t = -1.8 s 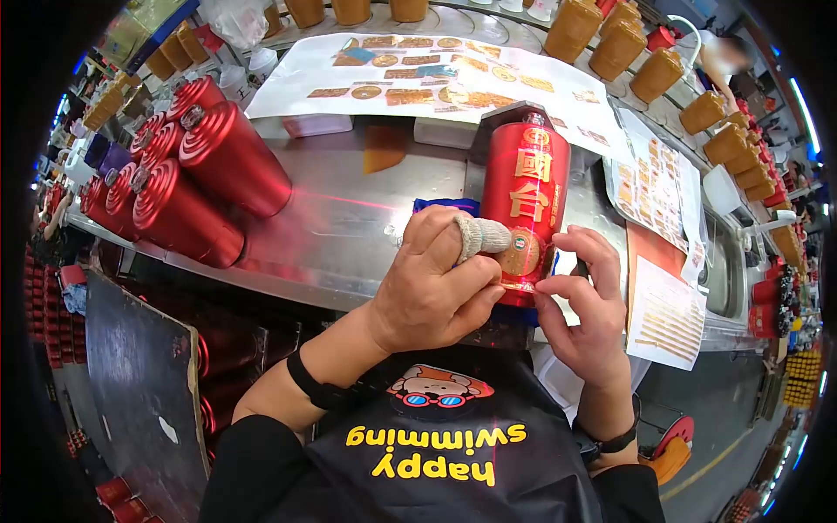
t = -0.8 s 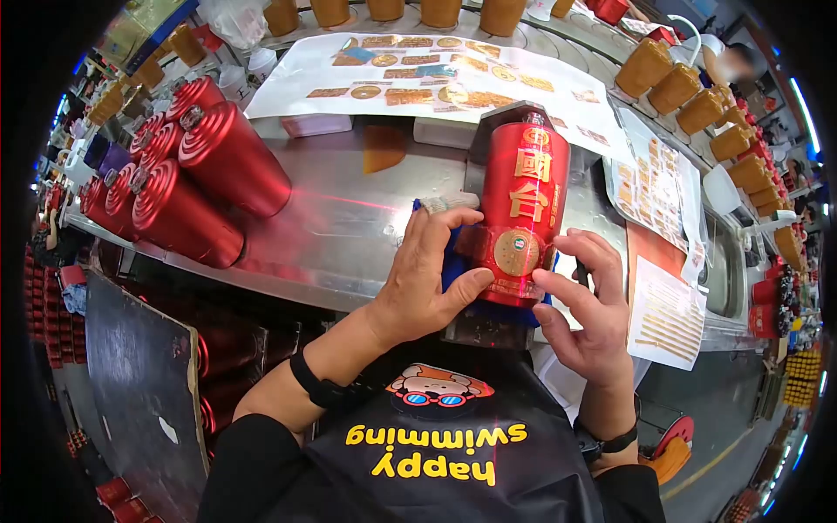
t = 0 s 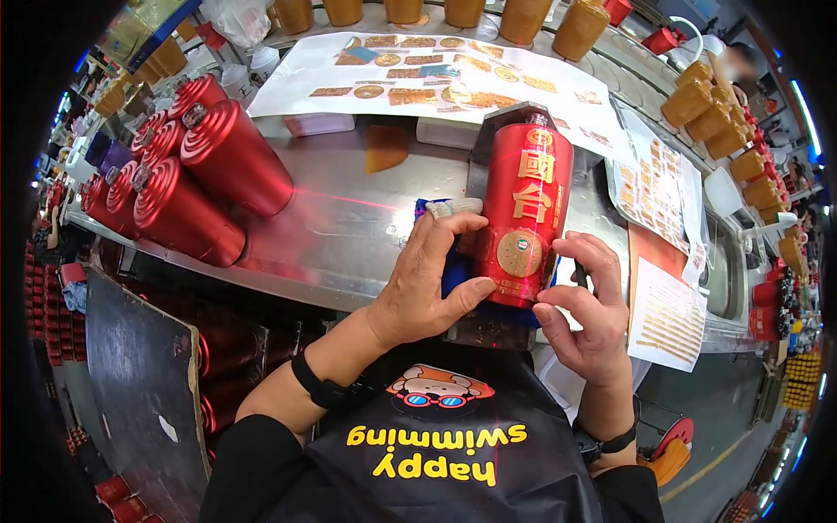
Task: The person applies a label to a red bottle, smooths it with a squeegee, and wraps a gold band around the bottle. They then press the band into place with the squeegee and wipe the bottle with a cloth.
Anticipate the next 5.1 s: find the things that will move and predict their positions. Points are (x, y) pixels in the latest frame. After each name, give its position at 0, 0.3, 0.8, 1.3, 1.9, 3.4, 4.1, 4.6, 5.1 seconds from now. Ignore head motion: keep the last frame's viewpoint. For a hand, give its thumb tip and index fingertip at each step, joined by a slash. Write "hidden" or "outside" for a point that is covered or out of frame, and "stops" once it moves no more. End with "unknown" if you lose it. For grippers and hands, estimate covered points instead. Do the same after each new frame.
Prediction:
green squeegee with black grip: (579, 276) (577, 274) hidden hidden hidden (589, 298) (570, 321) (577, 317) (577, 290)
left hand: (494, 285)/(480, 221) (492, 276)/(478, 220) (489, 278)/(478, 220) (487, 277)/(479, 221) (490, 277)/(478, 221) (506, 313)/(491, 200) (522, 283)/(498, 180) (525, 284)/(498, 180) (490, 305)/(496, 203)
right hand: (534, 308)/(547, 296) (533, 305)/(543, 284) (530, 303)/(541, 278) (531, 302)/(541, 277) (536, 301)/(547, 271) (586, 300)/(588, 260) (574, 305)/(566, 275) (584, 301)/(577, 270) (560, 312)/(536, 291)

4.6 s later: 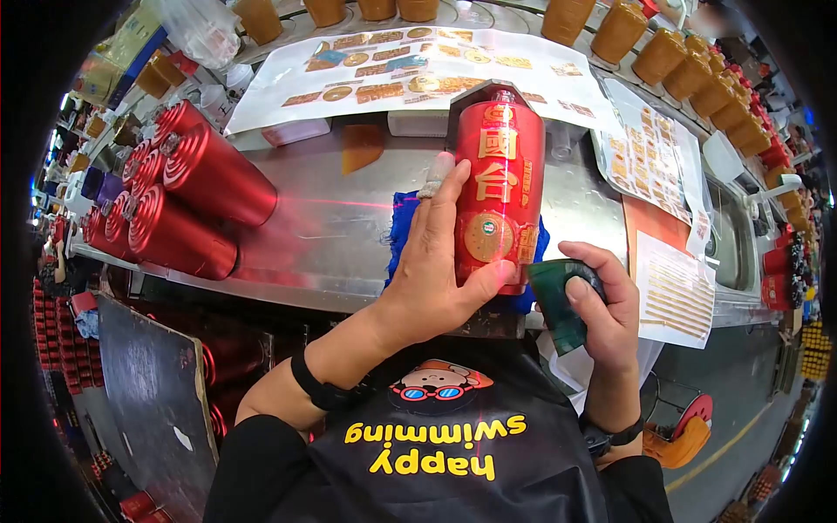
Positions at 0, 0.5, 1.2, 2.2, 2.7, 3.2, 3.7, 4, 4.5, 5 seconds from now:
green squeegee with black grip: (562, 301) (558, 272) (557, 265) stops
left hand: (501, 270)/(460, 164) (471, 293)/(459, 189) (454, 270)/(448, 187) (456, 280)/(449, 188) (450, 272)/(453, 201) (448, 272)/(452, 207) (465, 279)/(454, 209) (462, 275)/(452, 234) (455, 273)/(451, 254) (464, 270)/(454, 258)
right hand: (568, 283)/(559, 250) (545, 296)/(511, 276) (551, 297)/(520, 270) (547, 299)/(521, 268) stops

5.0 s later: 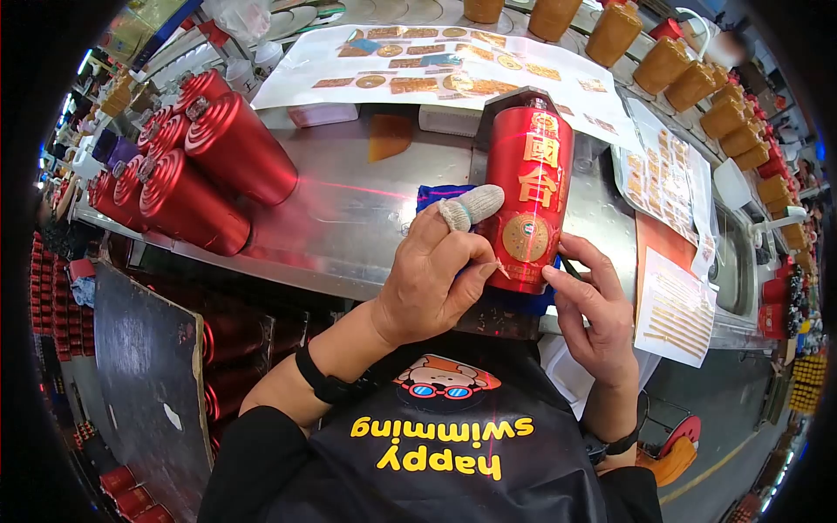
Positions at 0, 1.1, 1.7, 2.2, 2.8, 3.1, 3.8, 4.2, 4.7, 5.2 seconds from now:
left hand: (491, 266)/(484, 253) (495, 265)/(477, 248) (487, 254)/(472, 247) (496, 261)/(468, 228) (494, 264)/(467, 217) (499, 255)/(473, 203) (493, 265)/(470, 200) (500, 276)/(497, 226) stops

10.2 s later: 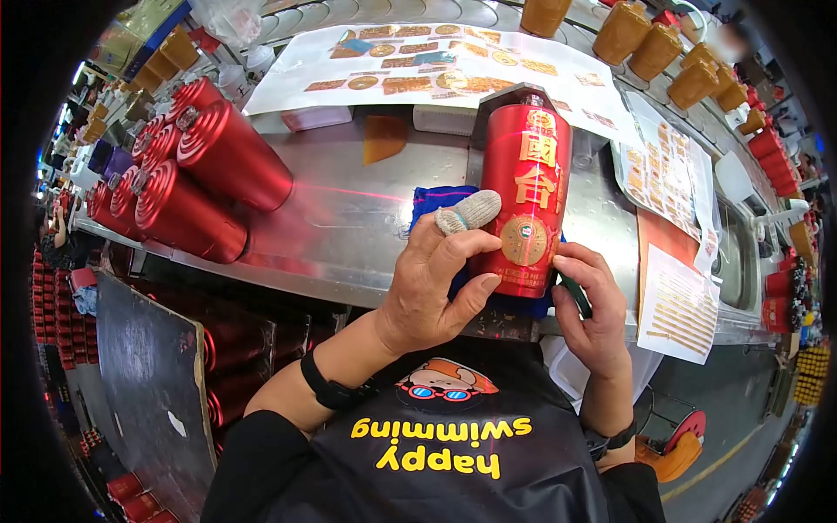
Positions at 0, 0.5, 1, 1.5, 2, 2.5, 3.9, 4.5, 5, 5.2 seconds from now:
green squeegee with black grip: (575, 293) (580, 284) (604, 266) (581, 261) (581, 270) (567, 266) (594, 268) (589, 255) stops
gold band label with round medallion: (523, 241) (522, 240) (523, 240) (522, 240) (513, 239) (508, 240) (544, 245) (516, 239) stops
left hand: (496, 276)/(496, 239) (496, 276)/(495, 239) (490, 279)/(482, 218) (512, 302)/(483, 184) (507, 299)/(482, 188) (513, 299)/(483, 180) (520, 229)/(538, 208) (507, 225)/(477, 160) (507, 215)/(476, 159) (521, 235)/(475, 158)
right hand: (558, 289)/(558, 259) (572, 284)/(575, 254) (610, 237)/(613, 224) (567, 249)/(574, 230) (586, 243)/(584, 242) (579, 238)/(580, 234) (563, 254)/(566, 247) (547, 241)/(558, 243) (560, 236)/(566, 241) (555, 237)/(563, 242)

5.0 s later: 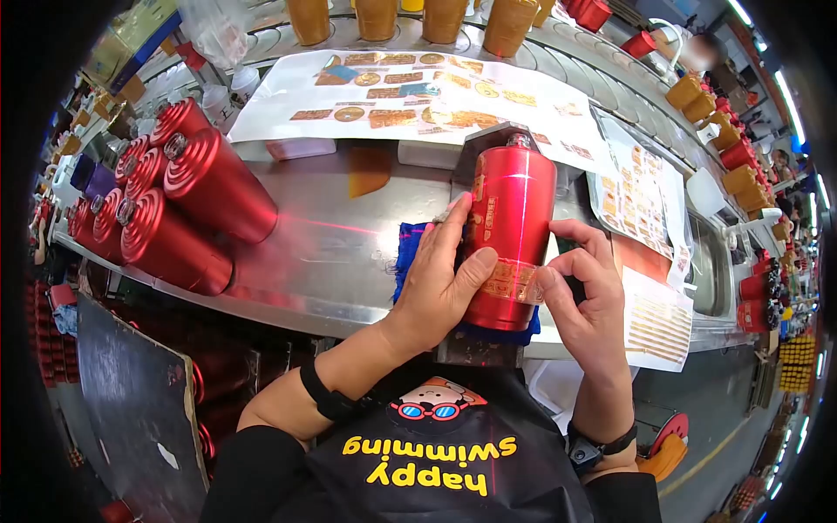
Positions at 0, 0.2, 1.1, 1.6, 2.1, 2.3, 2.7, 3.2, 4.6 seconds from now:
gold band label with round medallion: (506, 278) (504, 276) (503, 277) (504, 277) (504, 277) (504, 277) (498, 277) (469, 283) (500, 275)
left hand: (495, 257)/(462, 198) (508, 274)/(463, 198) (507, 276)/(460, 201) (497, 263)/(460, 201) (502, 265)/(461, 201) (495, 258)/(464, 199) (507, 308)/(459, 202) (464, 260)/(456, 207) (503, 269)/(458, 203)
right hand: (544, 274)/(549, 278) (540, 276)/(547, 280) (540, 276)/(547, 280) (542, 274)/(549, 277) (542, 272)/(546, 276) (539, 271)/(546, 276) (528, 278)/(540, 277) (493, 266)/(505, 264) (532, 275)/(542, 277)

